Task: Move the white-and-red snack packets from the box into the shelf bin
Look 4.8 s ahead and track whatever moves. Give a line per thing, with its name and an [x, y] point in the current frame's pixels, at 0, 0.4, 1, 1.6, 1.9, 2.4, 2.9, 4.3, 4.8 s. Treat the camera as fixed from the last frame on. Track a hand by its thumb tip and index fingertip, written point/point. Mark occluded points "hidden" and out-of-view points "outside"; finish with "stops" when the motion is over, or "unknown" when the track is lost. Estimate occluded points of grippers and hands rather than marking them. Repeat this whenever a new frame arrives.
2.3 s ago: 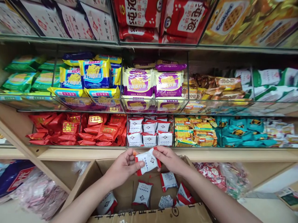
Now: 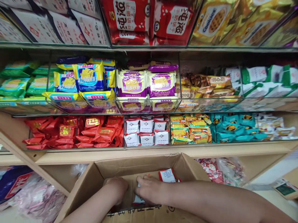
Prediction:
white-and-red snack packet: [139, 196] [142, 193] [142, 161] [141, 161] [138, 157] [145, 124] [141, 126] hidden hidden
left hand: [132, 206]/[125, 199] [137, 196]/[137, 184] [142, 160]/[138, 147] [140, 157]/[133, 147] [133, 150]/[128, 145] [132, 148]/[131, 145] [140, 159]/[141, 154] [144, 173]/[151, 167] [143, 178]/[150, 174]
right hand: [144, 201]/[141, 196] [147, 205]/[141, 185] [146, 161]/[144, 147] [145, 166]/[144, 151] [144, 168]/[141, 154] [151, 133]/[150, 127] [150, 123]/[150, 118] unknown

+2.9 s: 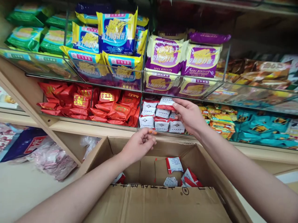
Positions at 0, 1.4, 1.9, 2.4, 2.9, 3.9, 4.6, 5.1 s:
white-and-red snack packet: [174, 165] [174, 165] [174, 165] [174, 165] [174, 165] [174, 165] [173, 169] [173, 172]
left hand: [157, 139]/[156, 136] [157, 154]/[164, 150] [155, 159]/[161, 156] [154, 159]/[158, 156] [153, 157]/[157, 155] [154, 155]/[156, 153] [132, 183]/[136, 175] [145, 178]/[148, 166]

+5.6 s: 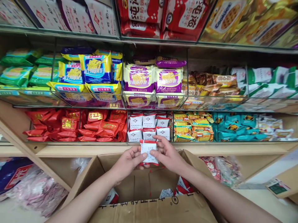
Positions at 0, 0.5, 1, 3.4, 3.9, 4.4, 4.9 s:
white-and-red snack packet: hidden hidden hidden hidden hidden [157, 173] [157, 159]
left hand: [149, 154]/[149, 151] [140, 154]/[145, 151] [144, 149]/[141, 136] [129, 214]/[137, 210] outside/[140, 210] [162, 181]/[158, 180] [152, 156]/[154, 158]
right hand: [152, 152]/[152, 139] [152, 161]/[152, 146] [155, 157]/[153, 154] [166, 194]/[165, 193] [172, 205]/[169, 209] [153, 158]/[154, 162] [163, 144]/[163, 151]

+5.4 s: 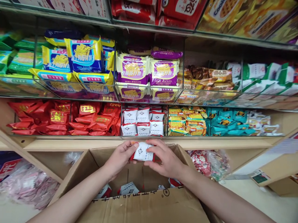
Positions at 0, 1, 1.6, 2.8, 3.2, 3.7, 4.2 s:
left hand: [141, 145]/[140, 147] [140, 147]/[135, 143] [141, 151]/[139, 135] [149, 163]/[152, 159] [149, 178]/[151, 173] [130, 183]/[133, 172] [116, 198]/[119, 180]
right hand: [148, 163]/[146, 152] [146, 159]/[148, 154] [146, 156]/[150, 149] [158, 112]/[156, 112] [150, 100]/[149, 96] unknown

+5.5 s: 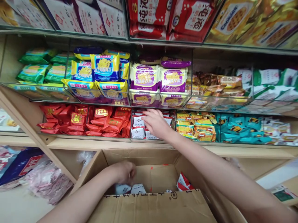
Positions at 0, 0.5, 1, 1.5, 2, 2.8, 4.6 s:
white-and-red snack packet: [123, 188] [145, 155] [147, 152] [149, 152] [147, 147] hidden hidden
left hand: [135, 184]/[133, 176] [144, 143]/[141, 139] [148, 153]/[146, 142] [149, 155]/[149, 147] [147, 145]/[143, 140] [153, 167]/[152, 166] [134, 194]/[139, 180]
right hand: [146, 124]/[140, 123] [149, 152]/[148, 146] [155, 143]/[156, 147] [154, 143]/[154, 148] [150, 160]/[147, 154] [167, 115]/[165, 117] [157, 108]/[156, 111]

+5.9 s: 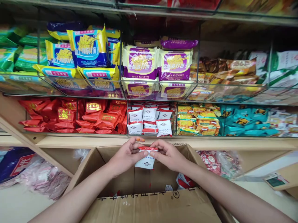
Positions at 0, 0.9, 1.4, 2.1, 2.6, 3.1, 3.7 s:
white-and-red snack packet: [146, 158] [147, 148] [164, 114] hidden hidden hidden hidden
white-and-red snack packet: [164, 128] [164, 128] [164, 128] [167, 131] [164, 173] stops
left hand: [149, 152]/[145, 142] [146, 143]/[140, 134] [146, 145]/[146, 146] [152, 180]/[152, 174] [147, 192]/[149, 176] [142, 190]/[144, 175] [140, 190]/[143, 177]
right hand: [151, 152]/[151, 151] [155, 149]/[157, 146] [170, 122]/[166, 113] [163, 107]/[161, 106] unknown

